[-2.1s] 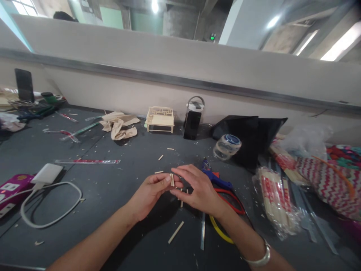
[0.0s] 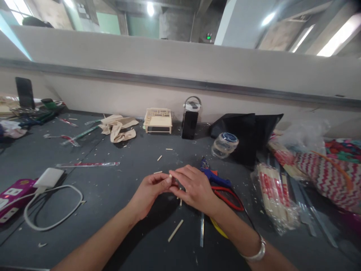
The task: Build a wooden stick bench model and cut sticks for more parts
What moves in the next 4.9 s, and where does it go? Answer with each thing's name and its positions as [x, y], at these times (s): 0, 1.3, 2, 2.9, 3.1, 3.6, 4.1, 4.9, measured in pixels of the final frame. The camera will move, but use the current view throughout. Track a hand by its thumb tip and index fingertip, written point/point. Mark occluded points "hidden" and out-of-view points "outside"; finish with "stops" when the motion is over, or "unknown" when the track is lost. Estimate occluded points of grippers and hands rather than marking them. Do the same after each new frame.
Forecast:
short wooden stick: [170, 176] [188, 162] [183, 163] [183, 163] [183, 165] [179, 165] hidden hidden
left hand: [172, 179]/[175, 180] [191, 164]/[189, 172] [183, 168]/[184, 163] [182, 169]/[180, 156] [179, 167]/[179, 164] [179, 168]/[179, 160] [156, 153]/[151, 163] [164, 162]/[170, 155]
right hand: [171, 186]/[168, 173] [190, 162]/[185, 160] [186, 166]/[182, 162] [190, 166]/[186, 162] [186, 169]/[183, 162] [185, 166]/[181, 165] [188, 165]/[181, 159] [192, 161]/[187, 161]

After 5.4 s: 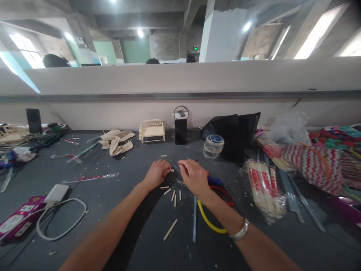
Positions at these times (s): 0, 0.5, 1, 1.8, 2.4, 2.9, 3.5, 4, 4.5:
left hand: [171, 170]/[172, 172] [167, 170]/[169, 171] [169, 173]/[170, 175] [168, 175]/[172, 174] [167, 169]/[168, 169] [165, 171]/[166, 171] [170, 172]/[170, 175] [171, 173]/[172, 172] [161, 168]/[163, 167]
right hand: [182, 166]/[177, 164] [172, 172]/[171, 167] [171, 174]/[170, 169] [171, 174]/[168, 170] [173, 170]/[172, 169] [171, 174]/[169, 173] [170, 172]/[170, 172] [173, 168]/[172, 173] [173, 172]/[172, 172]

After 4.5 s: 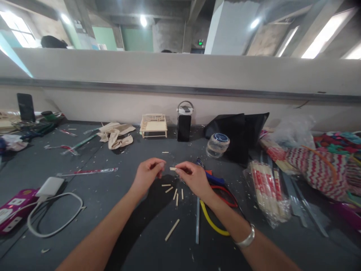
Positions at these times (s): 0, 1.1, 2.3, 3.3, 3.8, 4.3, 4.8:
short wooden stick: hidden [165, 165] [172, 172] stops
short wooden stick: [166, 185] [166, 185] [174, 169] hidden hidden [173, 173] [173, 172]
left hand: [164, 164]/[166, 164] [167, 168]/[166, 162] [172, 170]/[171, 170] [172, 173]/[172, 172] [173, 173]/[173, 173] [172, 173]/[176, 172] [172, 173]/[176, 172]
right hand: [176, 170]/[175, 169] [170, 185]/[170, 187] [176, 170]/[174, 172] [169, 178]/[172, 164] [169, 180]/[170, 169] stops

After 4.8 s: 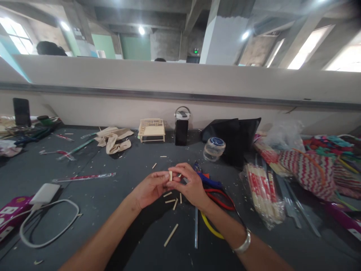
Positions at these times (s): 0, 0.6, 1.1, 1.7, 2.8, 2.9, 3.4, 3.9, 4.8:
short wooden stick: [170, 176] [172, 176] [171, 177] [171, 176] [169, 176] [168, 174] [162, 170] [165, 171] [171, 177]
blue hot glue gun: [210, 181] [210, 181] [210, 181] [210, 181] [210, 181] [210, 181] [202, 179] [216, 166] [204, 173]
left hand: [171, 176]/[175, 176] [171, 177]/[175, 176] [172, 177]/[174, 180] [171, 177]/[173, 178] [170, 174]/[172, 177] [169, 173]/[170, 176] [164, 169]/[165, 169] [168, 173]/[169, 166] [177, 181]/[178, 174]
right hand: [168, 184]/[169, 171] [169, 183]/[170, 171] [168, 184]/[169, 172] [168, 183]/[168, 171] [183, 173]/[181, 161] [185, 176]/[182, 165] [208, 184]/[205, 177] [213, 169]/[208, 168] [196, 175]/[194, 182]

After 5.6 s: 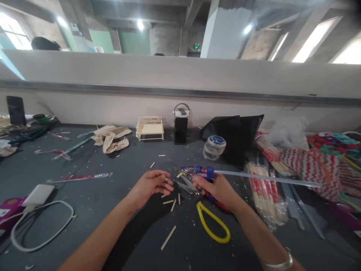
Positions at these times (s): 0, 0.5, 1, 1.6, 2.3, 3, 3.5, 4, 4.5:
short wooden stick: [167, 180] [177, 190] [181, 192] [183, 190] [184, 192] [183, 191] [182, 195] [183, 200] [168, 179]
blue hot glue gun: [204, 175] [196, 183] [193, 188] [198, 182] [200, 181] [198, 182] [197, 182] [199, 183] [202, 179]
left hand: [169, 176]/[170, 177] [178, 187]/[179, 176] [182, 194]/[184, 182] [183, 191]/[183, 195] [183, 193]/[182, 195] [184, 191]/[183, 195] [184, 192]/[185, 199] [184, 198]/[189, 206] [173, 180]/[174, 184]
right hand: [194, 176]/[196, 185] [182, 192]/[188, 186] [185, 195]/[187, 193] [186, 190]/[190, 186] [188, 189]/[190, 186] [186, 190]/[190, 186] [186, 192]/[188, 188] [187, 195]/[188, 191] [188, 183]/[193, 182]

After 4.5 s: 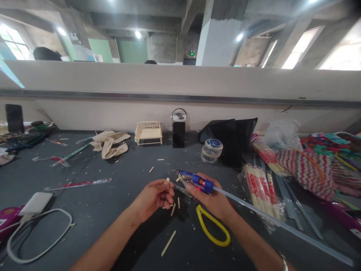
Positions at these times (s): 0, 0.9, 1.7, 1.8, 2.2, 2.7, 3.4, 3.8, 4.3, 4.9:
blue hot glue gun: [200, 182] [194, 186] [194, 186] [194, 186] [194, 186] [194, 186] [193, 186] [193, 186] stops
left hand: [172, 184]/[174, 187] [168, 182]/[175, 185] [168, 190]/[176, 185] [168, 190]/[176, 185] [167, 190]/[176, 185] [168, 189]/[176, 185] [168, 189]/[176, 185] [167, 189]/[174, 184] [167, 187]/[173, 183] [166, 185]/[173, 182]
right hand: [187, 187]/[192, 185] [184, 191]/[191, 195] [184, 189]/[188, 193] [184, 189]/[188, 194] [184, 189]/[188, 194] [184, 189]/[187, 193] [184, 189]/[188, 194] [183, 191]/[185, 193] [182, 192]/[186, 194] [182, 193]/[187, 197]

